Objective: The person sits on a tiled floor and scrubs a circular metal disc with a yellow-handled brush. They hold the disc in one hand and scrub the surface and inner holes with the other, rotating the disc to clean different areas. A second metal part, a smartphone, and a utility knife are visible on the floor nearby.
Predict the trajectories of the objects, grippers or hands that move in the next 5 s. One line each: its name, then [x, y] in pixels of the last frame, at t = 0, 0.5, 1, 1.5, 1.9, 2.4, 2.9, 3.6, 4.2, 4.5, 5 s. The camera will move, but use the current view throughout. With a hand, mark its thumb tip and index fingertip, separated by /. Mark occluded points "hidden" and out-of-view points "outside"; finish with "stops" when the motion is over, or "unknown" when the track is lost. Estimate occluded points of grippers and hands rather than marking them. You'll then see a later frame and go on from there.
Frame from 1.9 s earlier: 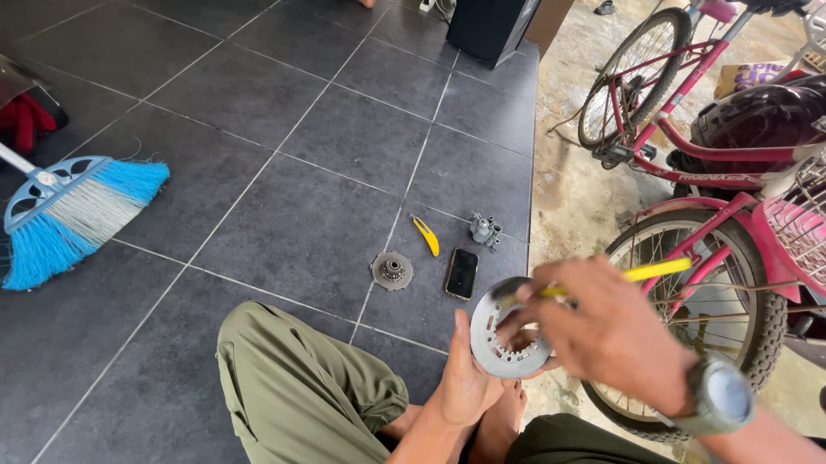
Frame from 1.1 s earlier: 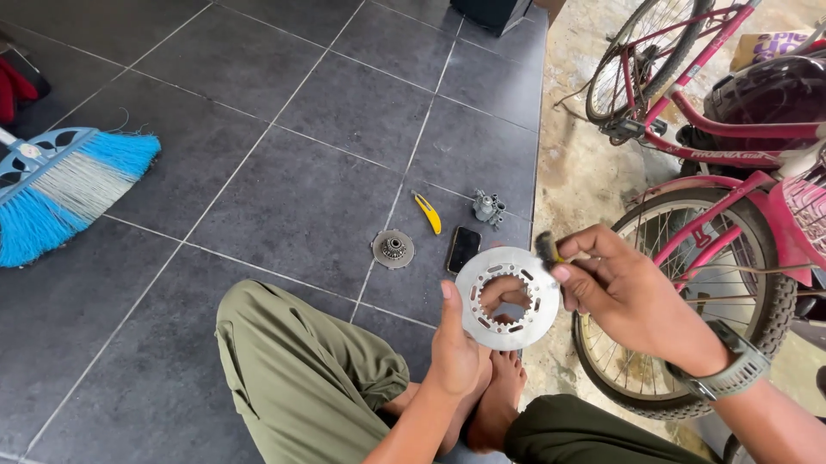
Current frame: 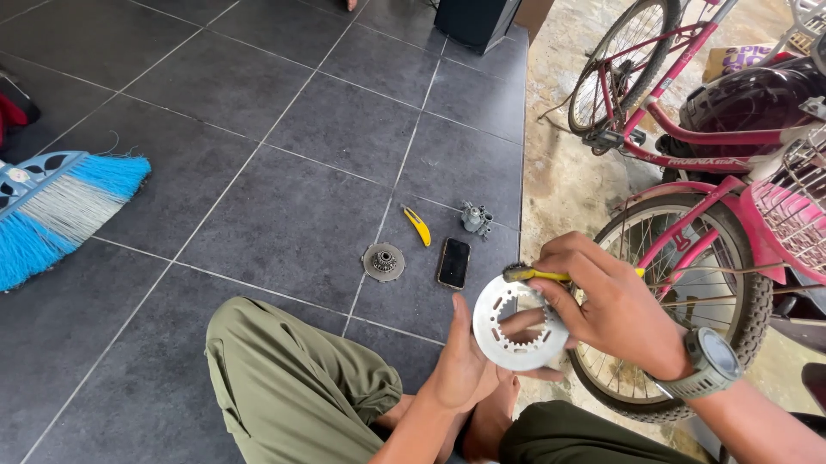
silver slotted metal ring disc: [521, 321] [507, 319] [505, 316] [501, 310] [497, 308] [489, 304] [490, 304] [482, 304] stops
yellow-handled brush: [574, 275] [568, 284] [548, 309] [554, 292] [552, 294] [538, 308] [537, 315] [540, 305] [548, 297] stops
left hand: [455, 297]/[546, 283] [463, 304]/[500, 263] [460, 306]/[501, 262] [457, 306]/[496, 256] [454, 304]/[493, 255] [445, 300]/[488, 257] stops
right hand: [534, 287]/[540, 270] [531, 292]/[533, 274] [512, 321]/[516, 307] [527, 291]/[537, 286] [522, 287]/[530, 299] [492, 306]/[502, 317] [493, 314]/[499, 320] [492, 305]/[498, 311] [500, 296]/[505, 304] [502, 294]/[511, 295] [501, 298]/[505, 309]

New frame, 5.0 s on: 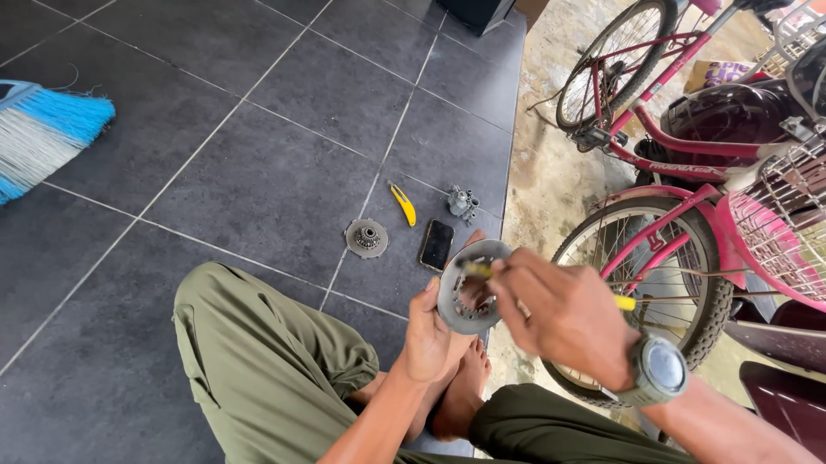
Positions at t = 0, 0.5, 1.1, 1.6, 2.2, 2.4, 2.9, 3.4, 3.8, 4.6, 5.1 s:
silver slotted metal ring disc: [476, 287] [479, 287] [479, 289] [485, 291] [485, 293] [484, 295] [487, 285] [489, 276] [493, 276] [471, 287] [482, 283]
yellow-handled brush: [549, 286] [538, 300] [541, 295] [546, 296] [547, 296] [573, 273] [562, 268] [559, 261] [561, 260] [573, 263] [569, 259]
left hand: [440, 279]/[481, 242] [437, 276]/[485, 239] [440, 279]/[483, 245] [446, 281]/[498, 256] [444, 281]/[494, 263] [440, 278]/[489, 244] [454, 269]/[504, 283] [432, 256]/[485, 252] [445, 261]/[474, 247] [427, 279]/[494, 236] [529, 318]/[457, 233]
right hand: [500, 281]/[502, 293] [490, 301]/[494, 308] [491, 293]/[497, 306] [497, 293]/[501, 305] [498, 293]/[504, 308] [520, 268]/[523, 275] [526, 272]/[529, 250] [526, 267]/[534, 237] [530, 259]/[537, 233] [547, 258]/[542, 247] [541, 260]/[539, 250]

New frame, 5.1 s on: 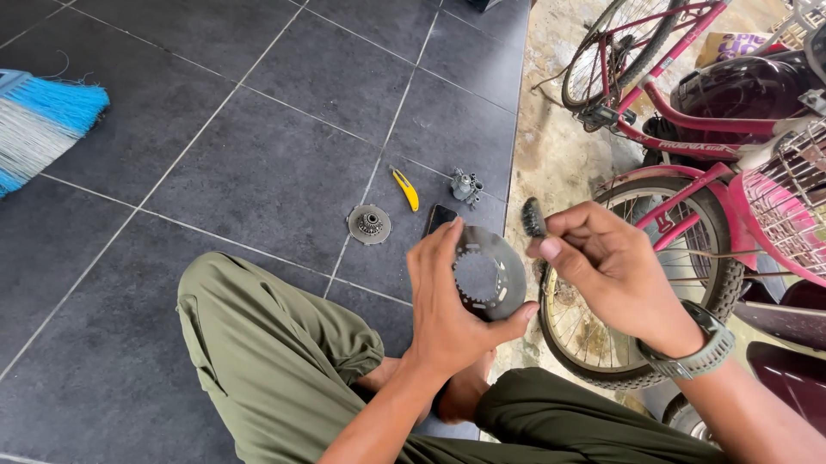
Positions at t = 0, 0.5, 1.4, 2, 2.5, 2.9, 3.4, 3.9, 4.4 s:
silver slotted metal ring disc: [485, 273] [496, 278] [504, 292] [503, 292] [497, 290] stops
yellow-handled brush: [576, 247] [570, 255] [570, 265] [573, 256] [557, 268] [560, 267] [559, 262] [547, 276] [544, 271]
left hand: [534, 309]/[458, 222] [500, 277]/[483, 232] [477, 254]/[495, 294] [496, 290]/[509, 259] [492, 290]/[511, 272] [494, 286]/[518, 274] [497, 299]/[519, 276] [487, 296]/[506, 278] [491, 294]/[510, 254]
right hand: [546, 249]/[544, 238] [529, 257]/[539, 240] [523, 263]/[532, 252] [535, 252]/[538, 247] [519, 273]/[507, 285] [523, 272]/[510, 283] [520, 266]/[510, 279] [511, 283]/[501, 294] [512, 282]/[493, 290]

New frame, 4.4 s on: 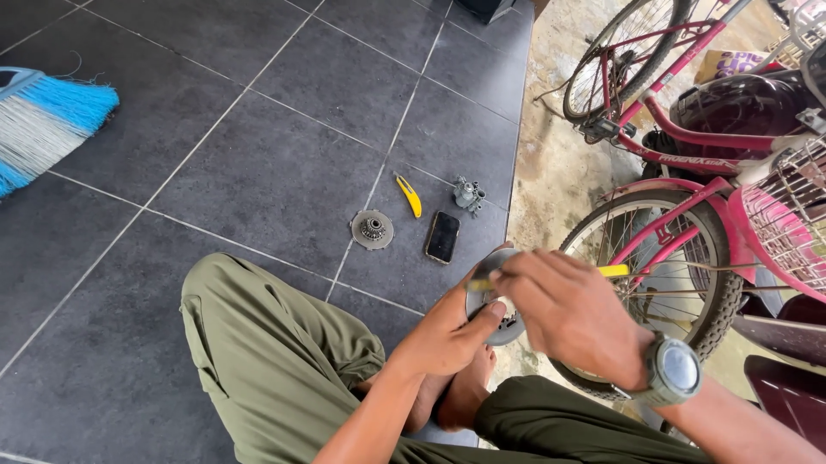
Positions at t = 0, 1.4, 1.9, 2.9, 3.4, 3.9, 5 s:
silver slotted metal ring disc: [501, 296] [503, 304] [500, 306] [500, 305] [463, 284] [496, 298] [501, 321]
yellow-handled brush: [550, 277] [555, 262] [540, 283] [554, 273] hidden hidden [586, 285]
left hand: [497, 299]/[516, 260] [495, 331]/[509, 244] [492, 330]/[505, 243] [496, 332]/[501, 241] [475, 307]/[447, 217] [507, 317]/[497, 236] [503, 342]/[535, 308]
right hand: [518, 288]/[499, 295] [541, 281]/[515, 281] [521, 301]/[507, 305] [518, 290]/[517, 293] unknown

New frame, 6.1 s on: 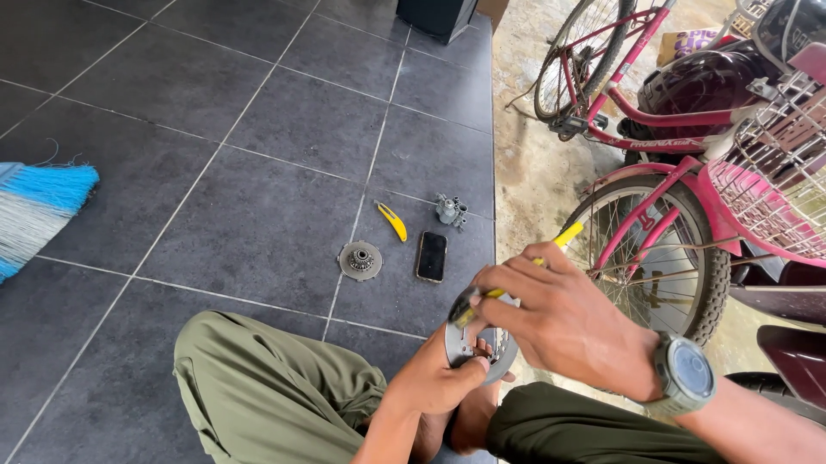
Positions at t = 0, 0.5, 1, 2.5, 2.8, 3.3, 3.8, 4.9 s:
silver slotted metal ring disc: [481, 335] [482, 334] [484, 335] [458, 319] [415, 312] [442, 319] [467, 323] [484, 333]
yellow-handled brush: [519, 272] [520, 270] [521, 267] [484, 261] [432, 252] [464, 252] [494, 269] [518, 264]
left hand: [484, 359]/[497, 345] [483, 357]/[518, 327] [488, 354]/[516, 336] [459, 345]/[458, 260] [414, 336]/[422, 262] [438, 343]/[444, 260] [462, 347]/[471, 268] [486, 356]/[519, 313]
right hand: [509, 301]/[485, 317] [504, 304]/[491, 316] [505, 302]/[487, 320] [469, 296]/[455, 301] [420, 287]/[409, 294] [455, 292]/[437, 298] [490, 300]/[465, 310] [506, 301]/[486, 317]

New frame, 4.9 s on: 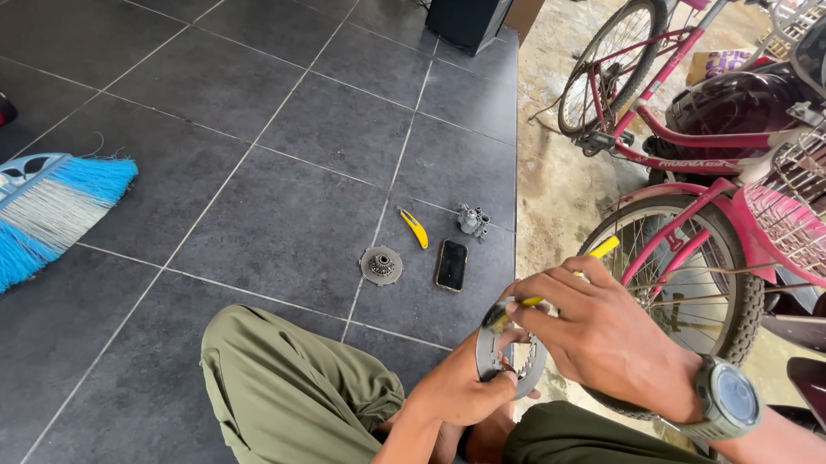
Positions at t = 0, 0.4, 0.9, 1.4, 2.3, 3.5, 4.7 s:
yellow-handled brush: [552, 282] [563, 289] [554, 282] [554, 287] [555, 287] [575, 310] [578, 308]
left hand: [512, 372]/[547, 331] [512, 376]/[536, 353] [508, 372]/[532, 326] [509, 371]/[529, 340] [511, 367]/[536, 327] [515, 364]/[527, 282] [519, 369]/[549, 366]
right hand: [539, 319]/[517, 334] [538, 325]/[524, 329] [541, 322]/[516, 327] [540, 328]/[516, 329] [543, 324]/[514, 320] [538, 329]/[527, 331] [519, 329]/[529, 337]

